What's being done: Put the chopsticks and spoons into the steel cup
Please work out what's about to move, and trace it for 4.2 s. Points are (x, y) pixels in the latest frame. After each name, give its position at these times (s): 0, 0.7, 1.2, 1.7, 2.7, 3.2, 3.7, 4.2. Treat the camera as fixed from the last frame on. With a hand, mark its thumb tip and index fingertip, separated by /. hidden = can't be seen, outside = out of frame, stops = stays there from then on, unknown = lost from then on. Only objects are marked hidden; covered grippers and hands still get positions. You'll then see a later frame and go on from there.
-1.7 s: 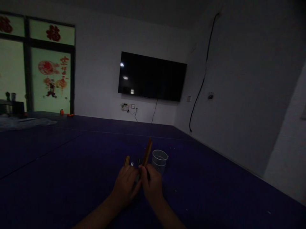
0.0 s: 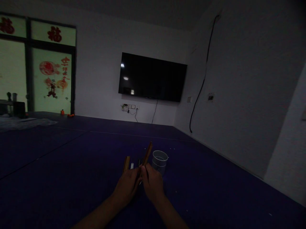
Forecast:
pair of wooden chopsticks: (144, 163) (144, 162) (171, 158) (172, 153) stops
left hand: (141, 178)/(144, 167) (139, 178)/(141, 176) (136, 173)/(137, 163) (131, 167)/(132, 158) stops
right hand: (143, 167)/(140, 172) (142, 167)/(140, 174) (165, 159)/(161, 157) (169, 152)/(166, 158) (167, 155)/(166, 157) (166, 154)/(164, 157) (169, 152)/(165, 156) (169, 153)/(164, 158)

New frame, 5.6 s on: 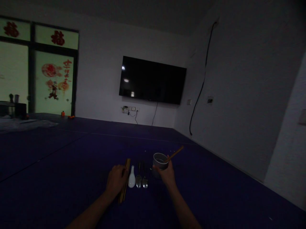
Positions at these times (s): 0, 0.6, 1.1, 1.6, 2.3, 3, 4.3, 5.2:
pair of wooden chopsticks: (123, 181) (123, 181) (123, 181) (123, 181) (120, 178) (119, 178) (120, 171) (148, 163)
left hand: (127, 169)/(127, 171) (123, 173)/(125, 173) (123, 173)/(125, 172) (125, 174)/(125, 173) (122, 174)/(120, 172) (120, 176)/(120, 179) (121, 169)/(120, 172) (140, 180)/(142, 177)
right hand: (155, 166)/(167, 155) (155, 166)/(163, 157) (157, 160)/(182, 153) (137, 180)/(134, 178) (138, 179)/(135, 180) (138, 179)/(134, 178) (137, 178)/(134, 178) (144, 168)/(144, 177)

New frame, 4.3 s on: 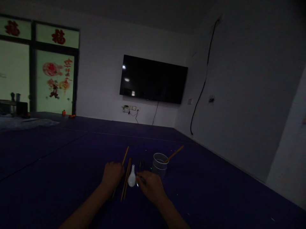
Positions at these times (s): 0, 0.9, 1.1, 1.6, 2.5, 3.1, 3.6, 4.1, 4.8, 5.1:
pair of wooden chopsticks: (120, 170) (148, 162) (146, 164) (145, 165) (144, 164) (183, 156) (176, 156) (171, 157) stops
left hand: (122, 168)/(120, 171) (141, 179)/(143, 177) (141, 179)/(142, 178) (140, 179)/(142, 179) (138, 179)/(141, 181) (139, 177)/(141, 170) (139, 177)/(141, 173) (139, 178)/(142, 174) stops
right hand: (138, 177)/(135, 178) (145, 167)/(145, 176) (144, 168)/(144, 176) (143, 169)/(143, 177) (143, 169)/(143, 178) (176, 157)/(173, 164) (170, 156)/(169, 164) (167, 158)/(167, 164) stops

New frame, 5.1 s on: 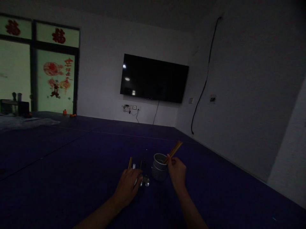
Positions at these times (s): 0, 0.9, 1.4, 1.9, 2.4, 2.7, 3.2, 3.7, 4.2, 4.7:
pair of wooden chopsticks: (130, 163) (130, 163) (130, 163) (128, 177) (127, 178) (126, 177) (124, 178) stops
left hand: (141, 178)/(144, 175) (136, 171)/(137, 171) (128, 170)/(124, 175) (129, 172)/(125, 178) (128, 173)/(126, 179) (127, 174)/(125, 178) (126, 172)/(123, 176) stops
right hand: (168, 155)/(169, 162) (169, 154)/(168, 164) (167, 159)/(165, 155) (136, 183)/(134, 184) (135, 183)/(133, 185) stops

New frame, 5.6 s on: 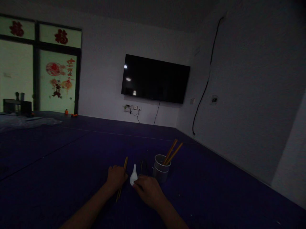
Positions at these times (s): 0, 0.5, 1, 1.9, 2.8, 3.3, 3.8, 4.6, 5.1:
pair of wooden chopsticks: (122, 178) (122, 178) (122, 178) (122, 177) (145, 170) (150, 168) (148, 165) (161, 165) (177, 156)
left hand: (125, 174)/(124, 174) (125, 174)/(123, 175) (125, 174)/(123, 175) (124, 174)/(122, 175) (140, 177)/(140, 179) (145, 183)/(145, 182) (145, 185)/(145, 180) (144, 181)/(143, 177) (140, 177)/(141, 172)
right hand: (135, 185)/(134, 189) (135, 186)/(133, 188) (134, 186)/(134, 190) (134, 186)/(134, 190) (139, 173)/(137, 169) (150, 167)/(144, 167) (146, 167)/(142, 172) (160, 164)/(155, 165) (175, 155)/(172, 160)

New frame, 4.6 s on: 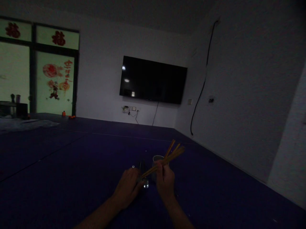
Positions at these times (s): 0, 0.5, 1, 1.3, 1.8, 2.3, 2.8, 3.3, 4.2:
pair of wooden chopsticks: (159, 165) (175, 157) (170, 157) stops
white ceramic soup spoon: (133, 167) (133, 167) (133, 167) (133, 167) (133, 167) (133, 167) (133, 167) (133, 175) (132, 172)
left hand: (143, 183)/(142, 178) (139, 178)/(140, 173) (141, 179)/(141, 173) (140, 179)/(142, 174) (141, 179)/(142, 176) (135, 173)/(136, 174) (132, 177)/(132, 178) (134, 179)/(131, 182) (133, 176)/(130, 179)
right hand: (159, 164)/(154, 165) (173, 156)/(170, 160) (167, 159)/(165, 162) (167, 158)/(167, 160) (169, 160)/(165, 161) (178, 159)/(180, 153) (136, 179)/(136, 187) (138, 182)/(133, 184) (139, 183)/(137, 185)

